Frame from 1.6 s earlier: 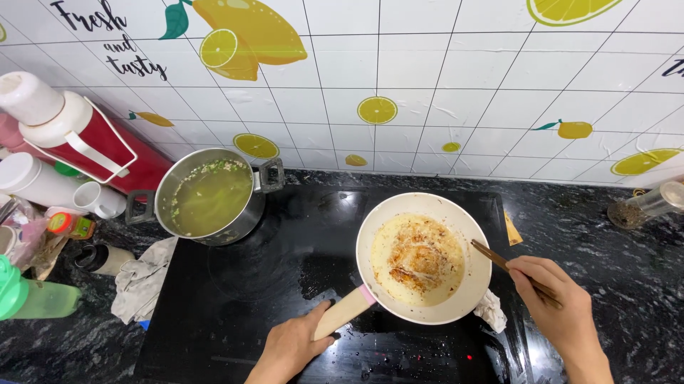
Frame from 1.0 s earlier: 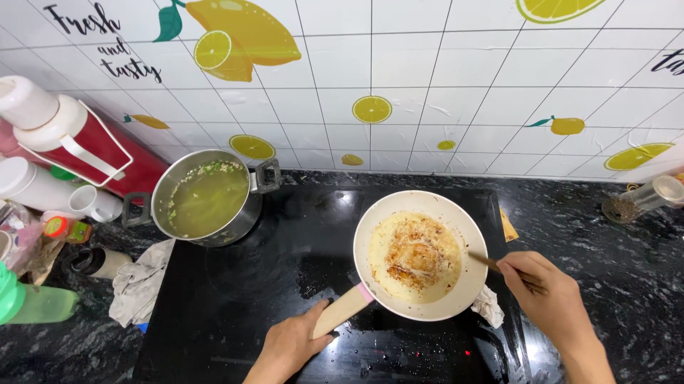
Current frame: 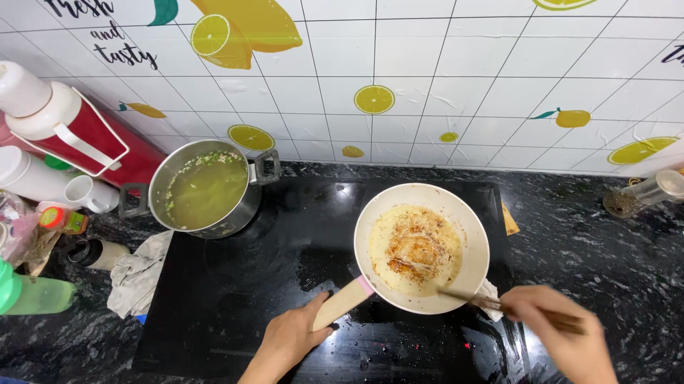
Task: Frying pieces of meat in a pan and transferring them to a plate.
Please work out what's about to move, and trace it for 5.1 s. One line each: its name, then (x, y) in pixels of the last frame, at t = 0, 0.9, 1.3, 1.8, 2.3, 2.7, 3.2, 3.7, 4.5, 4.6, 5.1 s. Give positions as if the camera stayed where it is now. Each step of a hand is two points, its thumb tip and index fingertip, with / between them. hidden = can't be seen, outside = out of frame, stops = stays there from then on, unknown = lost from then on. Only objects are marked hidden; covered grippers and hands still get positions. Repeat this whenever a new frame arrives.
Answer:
pair of wooden chopsticks: (511, 309) (484, 301) (473, 307) (498, 301) (483, 296) (462, 305) (462, 312) (481, 305) (484, 252) (482, 249) (504, 240)
right hand: (521, 303)/(511, 298) (493, 297)/(487, 290) (479, 306)/(473, 298) (496, 304)/(492, 294) (481, 300)/(476, 288) (463, 313)/(458, 300) (475, 327)/(468, 319) (494, 320)/(486, 312) (486, 254)/(484, 245) (485, 251)/(483, 243) (514, 238)/(507, 233)

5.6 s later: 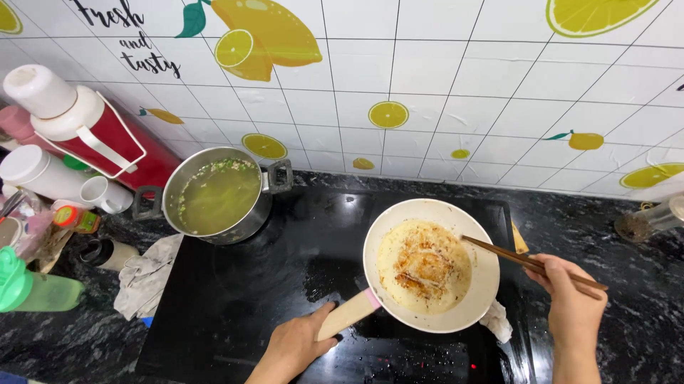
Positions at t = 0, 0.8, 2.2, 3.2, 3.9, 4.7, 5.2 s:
pair of wooden chopsticks: (533, 265) (508, 266) (507, 268) (485, 287) (501, 260) (472, 247) (507, 262)
right hand: (549, 257)/(538, 256) (513, 265)/(510, 256) (512, 265)/(508, 255) (490, 287)/(482, 279) (505, 257)/(500, 249) (476, 244)/(473, 238) (508, 262)/(501, 255)

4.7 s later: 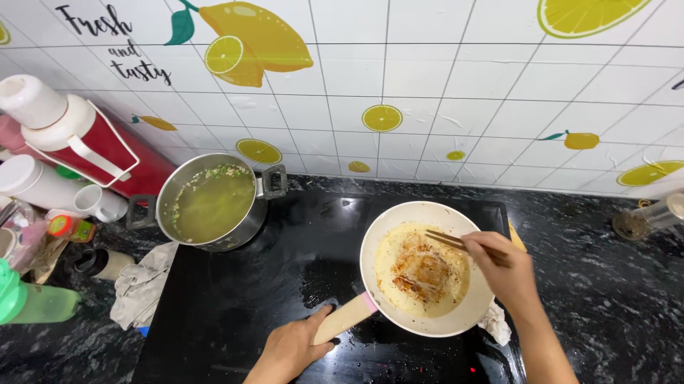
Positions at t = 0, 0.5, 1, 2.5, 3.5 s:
pair of wooden chopsticks: (468, 246) (503, 261) (513, 269) stops
right hand: (472, 244)/(468, 238) (505, 261)/(498, 254) (518, 269)/(510, 267) (515, 272)/(511, 267) (511, 268)/(503, 264)

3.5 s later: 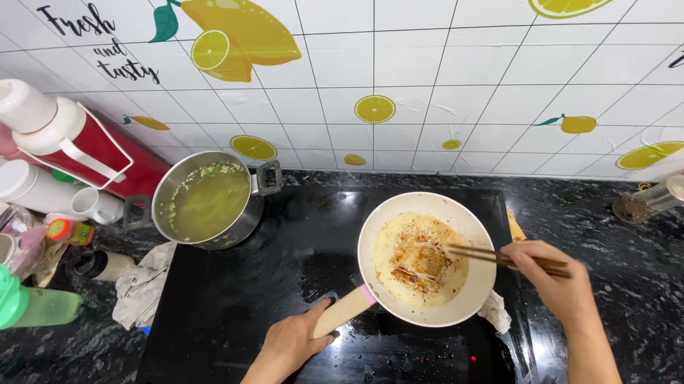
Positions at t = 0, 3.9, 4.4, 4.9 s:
pair of wooden chopsticks: (509, 259) (459, 242) (495, 245) (488, 255)
right hand: (510, 257)/(501, 253) (467, 237)/(462, 232) (496, 244)/(490, 240) (496, 251)/(489, 247)

